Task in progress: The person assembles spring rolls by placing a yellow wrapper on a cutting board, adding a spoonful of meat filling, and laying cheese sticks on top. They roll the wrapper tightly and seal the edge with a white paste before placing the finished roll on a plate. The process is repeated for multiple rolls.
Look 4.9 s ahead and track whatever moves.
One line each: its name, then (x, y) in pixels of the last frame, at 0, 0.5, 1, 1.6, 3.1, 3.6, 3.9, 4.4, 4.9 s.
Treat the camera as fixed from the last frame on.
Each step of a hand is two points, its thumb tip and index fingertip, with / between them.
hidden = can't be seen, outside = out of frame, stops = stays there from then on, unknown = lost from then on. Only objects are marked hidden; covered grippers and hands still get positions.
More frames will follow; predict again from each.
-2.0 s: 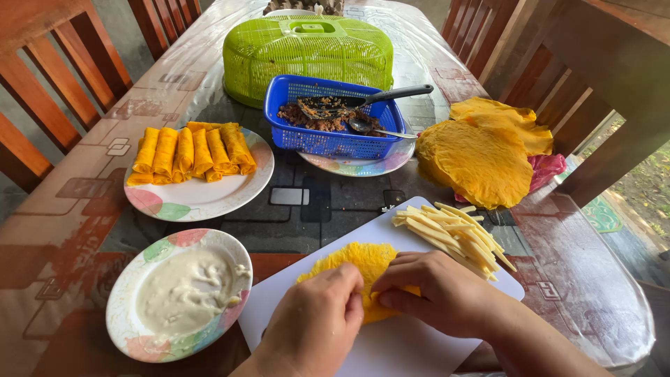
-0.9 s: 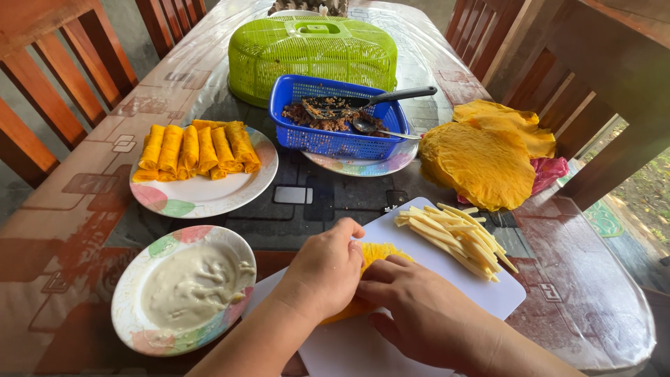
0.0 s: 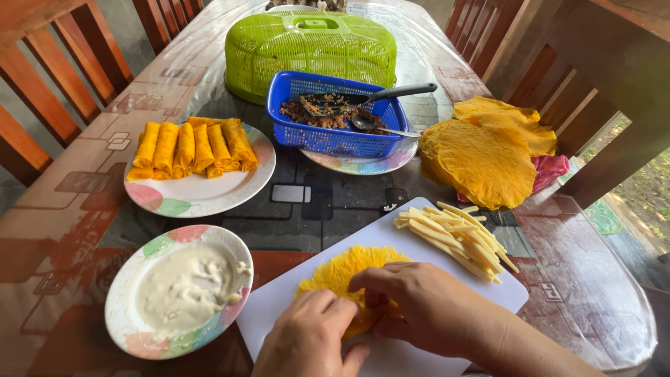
yellow spring roll (filled wrapper): (354, 289) (353, 288) (356, 286) (348, 292) (375, 276) (375, 278) (367, 288) (359, 287) (359, 292)
left hand: (361, 352)/(355, 318) (356, 334)/(350, 319) (354, 325)/(345, 309) (321, 344)/(316, 311) (369, 313)/(393, 292) (366, 311)/(374, 289) (356, 312)/(363, 296) (355, 346)/(360, 315) (348, 333)/(349, 319)
right hand: (381, 334)/(357, 293) (378, 333)/(365, 316) (377, 323)/(368, 308) (383, 320)/(350, 304) (429, 308)/(415, 293) (419, 294)/(405, 278) (403, 303)/(392, 284) (397, 333)/(379, 298) (394, 341)/(368, 297)

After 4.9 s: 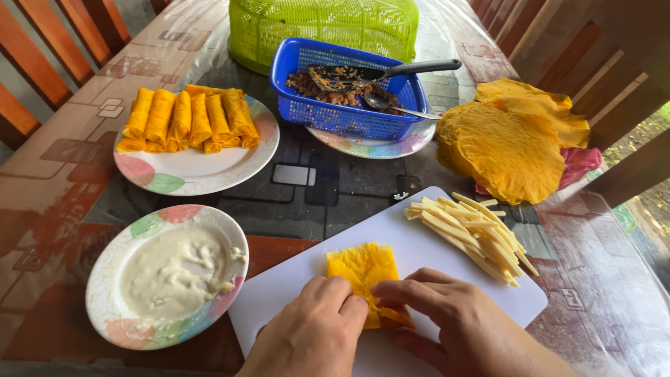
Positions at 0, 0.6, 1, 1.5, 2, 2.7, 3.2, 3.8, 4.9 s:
yellow spring roll (filled wrapper): (366, 287) (368, 292) (371, 291) (371, 281) (375, 284) (371, 279) (371, 278) (368, 275) (388, 321)
left hand: (351, 330)/(354, 315) (354, 335)/(353, 325) (353, 340)/(354, 328) (359, 326)/(361, 313) (347, 307)/(354, 291) (339, 278)/(351, 263) (345, 301)/(349, 296) (339, 282)/(349, 271) (360, 318)/(359, 296)
right hand: (402, 344)/(377, 295) (402, 345)/(380, 306) (402, 340)/(379, 303) (398, 326)/(385, 304) (399, 308)/(394, 290) (396, 298)/(381, 285) (390, 304)/(380, 283) (389, 280)/(377, 272) (286, 294)/(246, 250)

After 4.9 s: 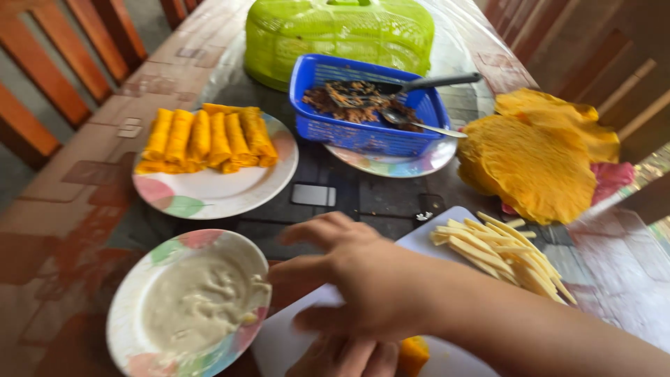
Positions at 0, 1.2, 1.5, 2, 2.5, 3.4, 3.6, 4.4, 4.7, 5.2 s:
yellow spring roll (filled wrapper): (411, 354) (399, 319) (400, 319) (397, 318) (400, 320) (401, 323) (397, 321) (403, 338) (397, 324) (395, 322)
left hand: (382, 349)/(380, 326) (379, 331)/(387, 308) (378, 339)/(386, 310) (380, 345)/(383, 308) (379, 348)/(383, 308) (377, 358)/(388, 312) (374, 363)/(384, 315) (381, 370)/(384, 318) (377, 359)/(383, 313) (372, 355)/(385, 312)
right hand: (308, 334)/(265, 285) (427, 298)/(386, 279) (419, 291)/(385, 284) (432, 288)/(400, 285) (426, 314)/(388, 298) (469, 332)/(421, 311) (461, 322)/(402, 280) (282, 342)/(235, 328) (424, 327)/(387, 298) (462, 364)/(422, 317)

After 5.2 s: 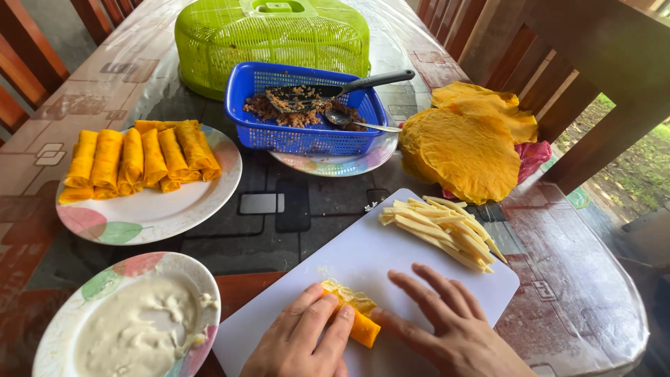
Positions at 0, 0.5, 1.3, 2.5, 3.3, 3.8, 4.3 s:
yellow spring roll (filled wrapper): (353, 317) (354, 313) (351, 316) (360, 308) (359, 299) (358, 315) (375, 301)
left hand: (334, 352)/(342, 309) (333, 343)/(340, 308) (330, 341)/(340, 306) (336, 293)/(357, 295) (328, 299)/(351, 288) (330, 319)/(343, 308) (367, 337)/(367, 263)
right hand: (419, 347)/(377, 308) (415, 339)/(373, 299) (403, 345)/(359, 292) (371, 320)/(376, 305) (375, 323)/(377, 288) (371, 331)/(375, 299) (404, 301)/(386, 300)

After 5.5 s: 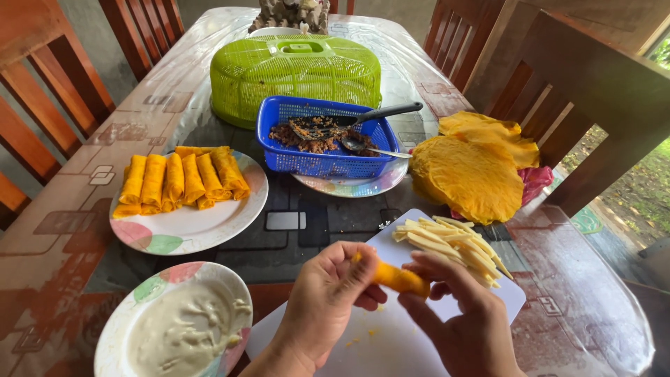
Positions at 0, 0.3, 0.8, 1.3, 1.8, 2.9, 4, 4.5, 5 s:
yellow spring roll (filled wrapper): (392, 275) (385, 269) (265, 200) (155, 153) (152, 162) (160, 173) stops
round yellow wrapper: (469, 178) (469, 178) (469, 178) (469, 178) (469, 178) (467, 179) (510, 174) (386, 340) (370, 306)
left hand: (369, 255)/(378, 256) (378, 275)/(382, 259) (230, 239)/(225, 195) (84, 116)/(133, 150) (86, 111)/(107, 123) (464, 120)/(451, 145) (459, 178)/(419, 154) (336, 318)/(356, 308) (373, 376)/(388, 335)
right hand: (404, 300)/(417, 258) (401, 294)/(399, 264) (274, 216)/(274, 203) (143, 168)/(177, 149) (144, 164)/(181, 154) (454, 191)/(456, 178) (570, 122)/(544, 126) (427, 283)/(404, 271) (409, 275)/(401, 268)

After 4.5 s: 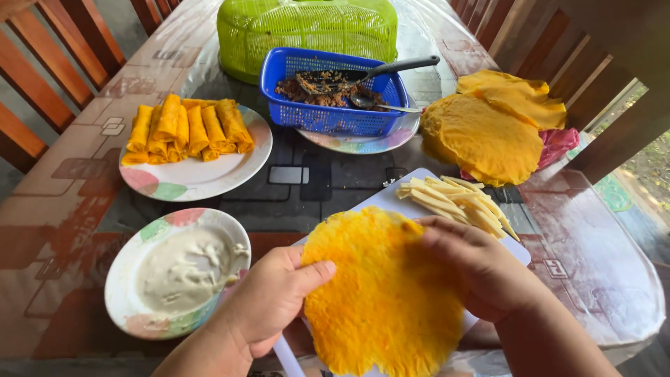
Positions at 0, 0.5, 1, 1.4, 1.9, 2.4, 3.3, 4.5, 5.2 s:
round yellow wrapper: (382, 290) (368, 253) (374, 274) (384, 293) (363, 290) (376, 275) stops
white plastic cutting board: (393, 272) (393, 272) (393, 272) (390, 284) (386, 285) (390, 264) stops
metal spoon: (381, 106) (381, 106) (381, 106) (381, 106) (381, 106) (381, 106) (381, 106) (376, 80) (359, 118)
left hand: (334, 265)/(355, 258) (363, 313)/(379, 276) (430, 320)/(416, 309) (357, 283)/(341, 236) (331, 288)/(325, 229) (313, 292)/(327, 269) (333, 260)/(333, 239) (283, 87)/(267, 69) (281, 80)/(272, 78)
right hand: (427, 239)/(407, 229) (410, 231)/(402, 223) (422, 250)/(405, 229) (410, 266)/(404, 241) (405, 310)/(396, 266) (471, 244)/(482, 223) (476, 185)/(481, 174) (394, 83)/(398, 87) (376, 116)/(361, 119)

